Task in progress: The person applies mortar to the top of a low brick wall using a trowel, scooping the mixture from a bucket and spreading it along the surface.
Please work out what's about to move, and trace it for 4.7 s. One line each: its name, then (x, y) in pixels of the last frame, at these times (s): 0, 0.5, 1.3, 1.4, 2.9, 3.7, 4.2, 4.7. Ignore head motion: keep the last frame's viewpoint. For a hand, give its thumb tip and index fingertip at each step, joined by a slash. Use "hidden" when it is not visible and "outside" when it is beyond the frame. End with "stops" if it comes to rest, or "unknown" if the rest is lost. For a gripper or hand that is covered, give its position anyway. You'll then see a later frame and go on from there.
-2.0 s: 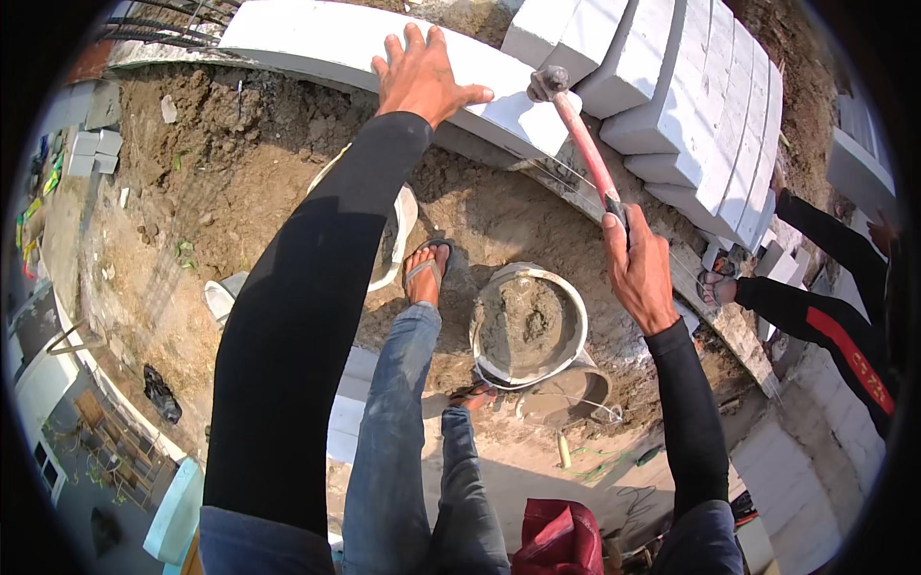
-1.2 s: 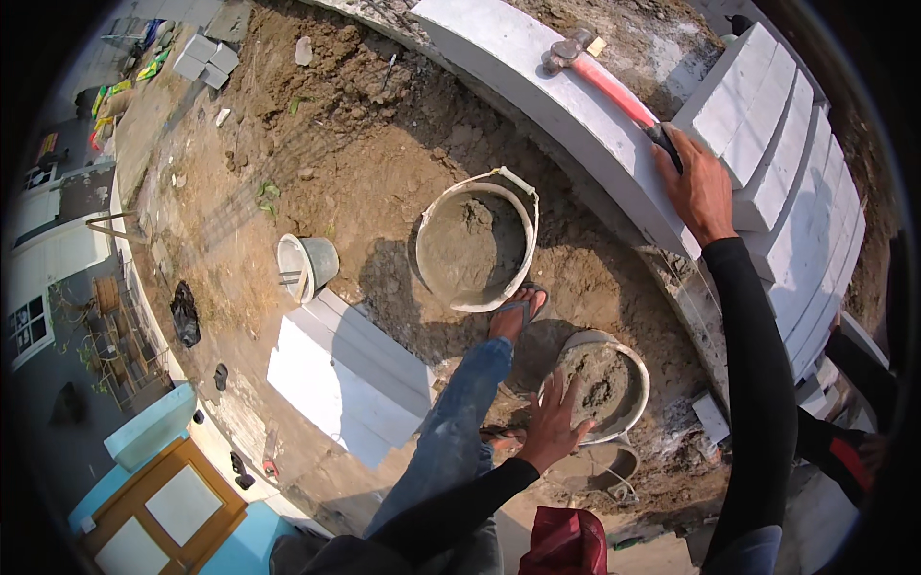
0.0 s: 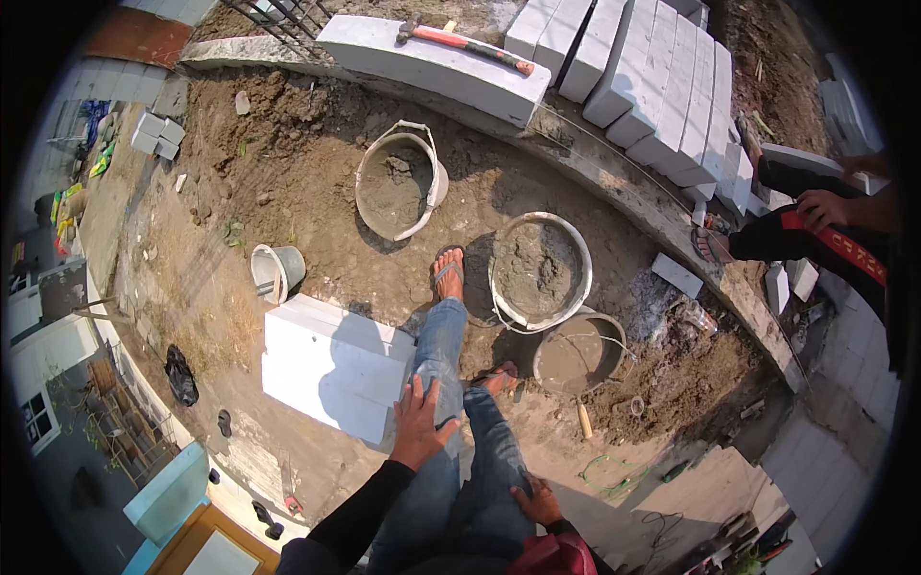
wooden-handled trowel: (583, 417) (585, 412) (571, 375) (567, 380) (383, 501) (375, 515) (522, 499) (555, 305)
dark bucket of muddy water: (580, 355) (580, 355) (580, 355) (580, 355) (578, 417) (568, 452) (567, 445) (567, 445)
left hand: (458, 420)/(435, 379) (443, 448)/(429, 408) (419, 423)/(420, 383) (417, 426)/(419, 386) (580, 449)/(576, 437) (541, 492)/(542, 477) (461, 403)/(460, 376) (460, 352)/(449, 327)
right hand: (513, 487)/(525, 470) (580, 419)/(594, 417) (569, 409)/(562, 410) (566, 409)/(558, 411) (373, 512)/(357, 508) (367, 525)/(350, 519) (503, 520)/(502, 516) (562, 348)/(563, 353)

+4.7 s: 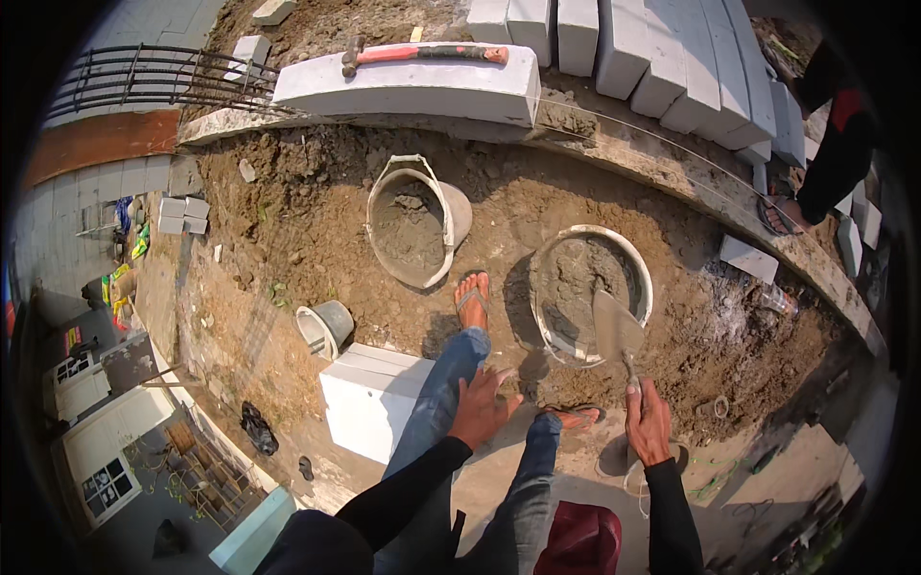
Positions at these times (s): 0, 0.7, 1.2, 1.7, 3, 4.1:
wooden-handled trowel: (619, 335) (482, 156) (490, 150) (416, 246) (422, 133) (453, 133)
left hand: (516, 400)/(503, 372) (536, 355)/(531, 335) (539, 352)/(535, 333) (544, 361)/(537, 345) (550, 333)/(541, 321) (557, 348)/(547, 336)
right hand: (630, 388)/(632, 390) (502, 168)/(521, 172) (510, 163)/(528, 161) (443, 251)/(456, 261) (442, 142)/(457, 141) (461, 167)/(475, 159)

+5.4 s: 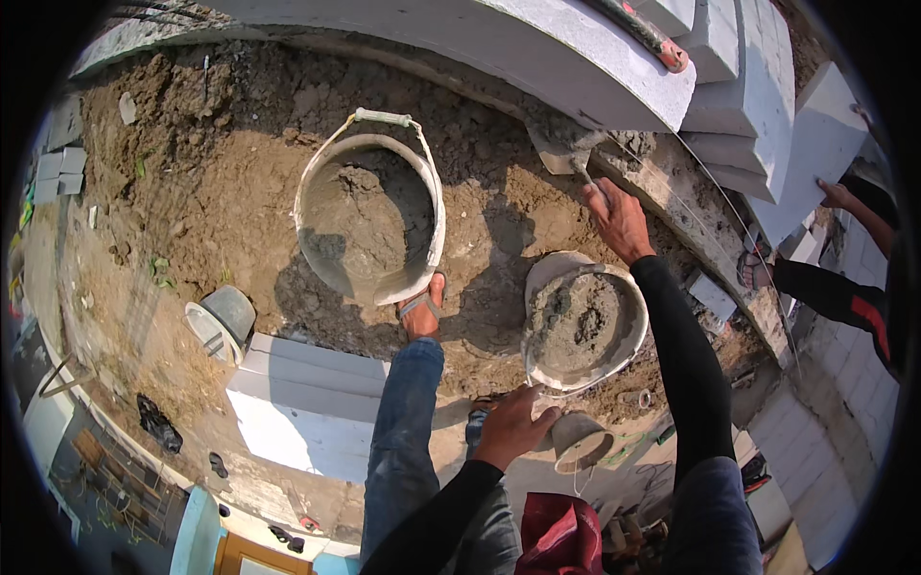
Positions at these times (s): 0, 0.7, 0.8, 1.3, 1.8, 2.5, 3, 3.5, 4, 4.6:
wooden-handled trowel: (563, 151) (407, 154) (367, 105) (291, 50) (366, 58) (389, 186) (316, 34) (482, 63) (737, 382) (609, 301)
left hand: (554, 409)/(539, 387) (554, 396)/(534, 373) (557, 391)/(537, 367) (553, 364)/(531, 343) (565, 368)/(542, 344) (561, 386)/(540, 366) (549, 358)/(527, 336) (564, 364)/(541, 340) (542, 382)/(529, 368) (525, 382)/(502, 364)
right hand: (587, 190)/(596, 190) (444, 231)/(459, 216) (412, 154)/(433, 150) (313, 62)/(329, 67) (399, 73)/(411, 82) (435, 255)/(447, 228) (328, 74)/(355, 75) (515, 120)/(532, 105) (653, 407)/(671, 387) (613, 348)/(621, 340)

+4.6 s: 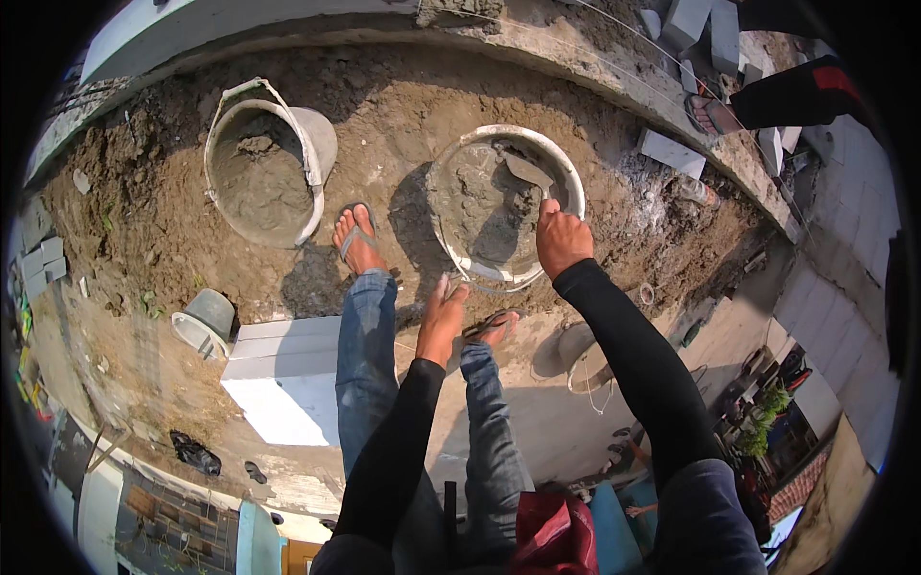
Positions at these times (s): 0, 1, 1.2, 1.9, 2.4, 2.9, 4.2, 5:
wooden-handled trowel: (530, 174) (498, 267) (498, 220) (528, 207) (509, 148) (531, 231) (509, 231) (488, 253)
left hand: (463, 282)/(444, 275) (450, 271)/(440, 253) stops
right hand: (554, 222)/(561, 212) (480, 262)/(482, 270) (511, 236)/(509, 248) (540, 231)/(551, 256) (544, 181)/(549, 174) (559, 279)/(564, 253) (515, 263)/(529, 259) (480, 256)/(495, 262)

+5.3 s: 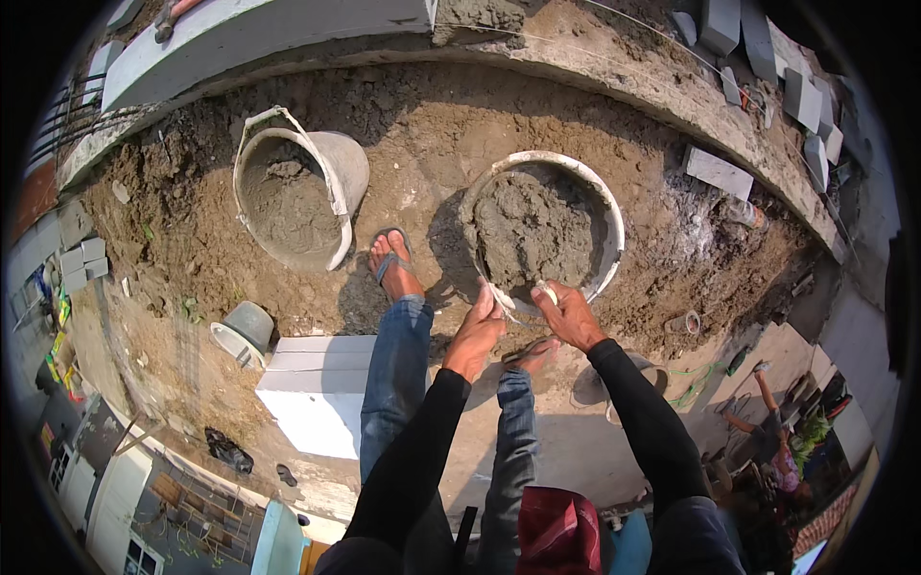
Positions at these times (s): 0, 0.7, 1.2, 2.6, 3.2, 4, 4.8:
wooden-handled trowel: (543, 287) (560, 268) (535, 290) (625, 56) (615, 84) (643, 82) (604, 47)
left hand: (499, 332)/(479, 281) (495, 328)/(472, 281) (498, 330)/(475, 281) (575, 347)/(556, 309) (582, 345)/(566, 311) (585, 332)/(566, 301) (587, 328)/(566, 298)
right hand: (533, 293)/(541, 300) (578, 308)/(590, 319) (526, 295)/(538, 304) (637, 122)/(646, 123) (622, 118)/(611, 135) (652, 142)/(666, 138) (659, 104)/(663, 90)

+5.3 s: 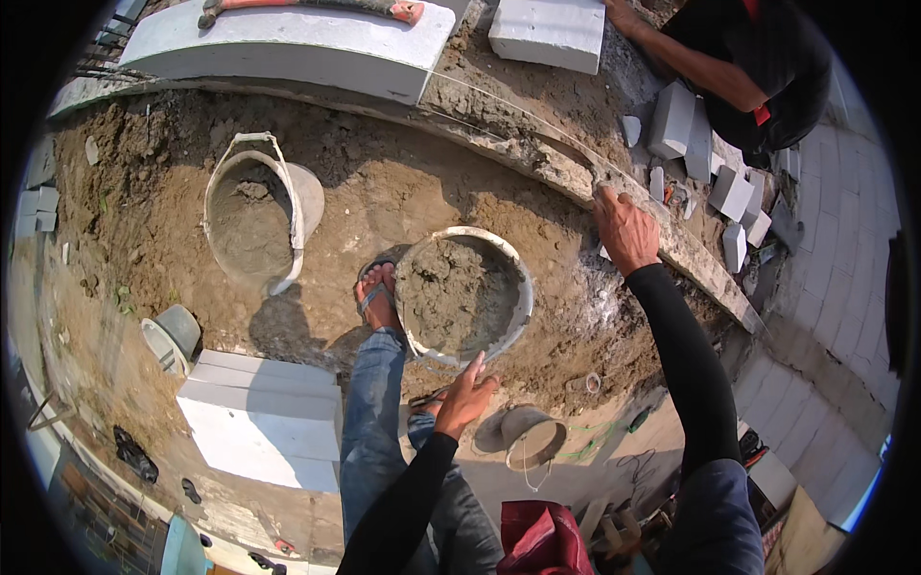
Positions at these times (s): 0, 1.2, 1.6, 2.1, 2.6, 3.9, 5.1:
wooden-handled trowel: (570, 157) (578, 213) (489, 264) (501, 295) (447, 329) (600, 207) (466, 318)
left hand: (494, 378)/(479, 354) (491, 387)/(478, 362) (434, 364)/(417, 358) (409, 361)/(398, 358) (392, 349)/(387, 345) (403, 319)/(395, 322) (380, 352)/(384, 349)
right hand: (602, 208)/(607, 196) (602, 256)/(588, 269) (527, 318)/(533, 306) (510, 344)/(519, 330) (438, 331)/(450, 338) (591, 254)/(600, 249) (500, 345)/(500, 329)

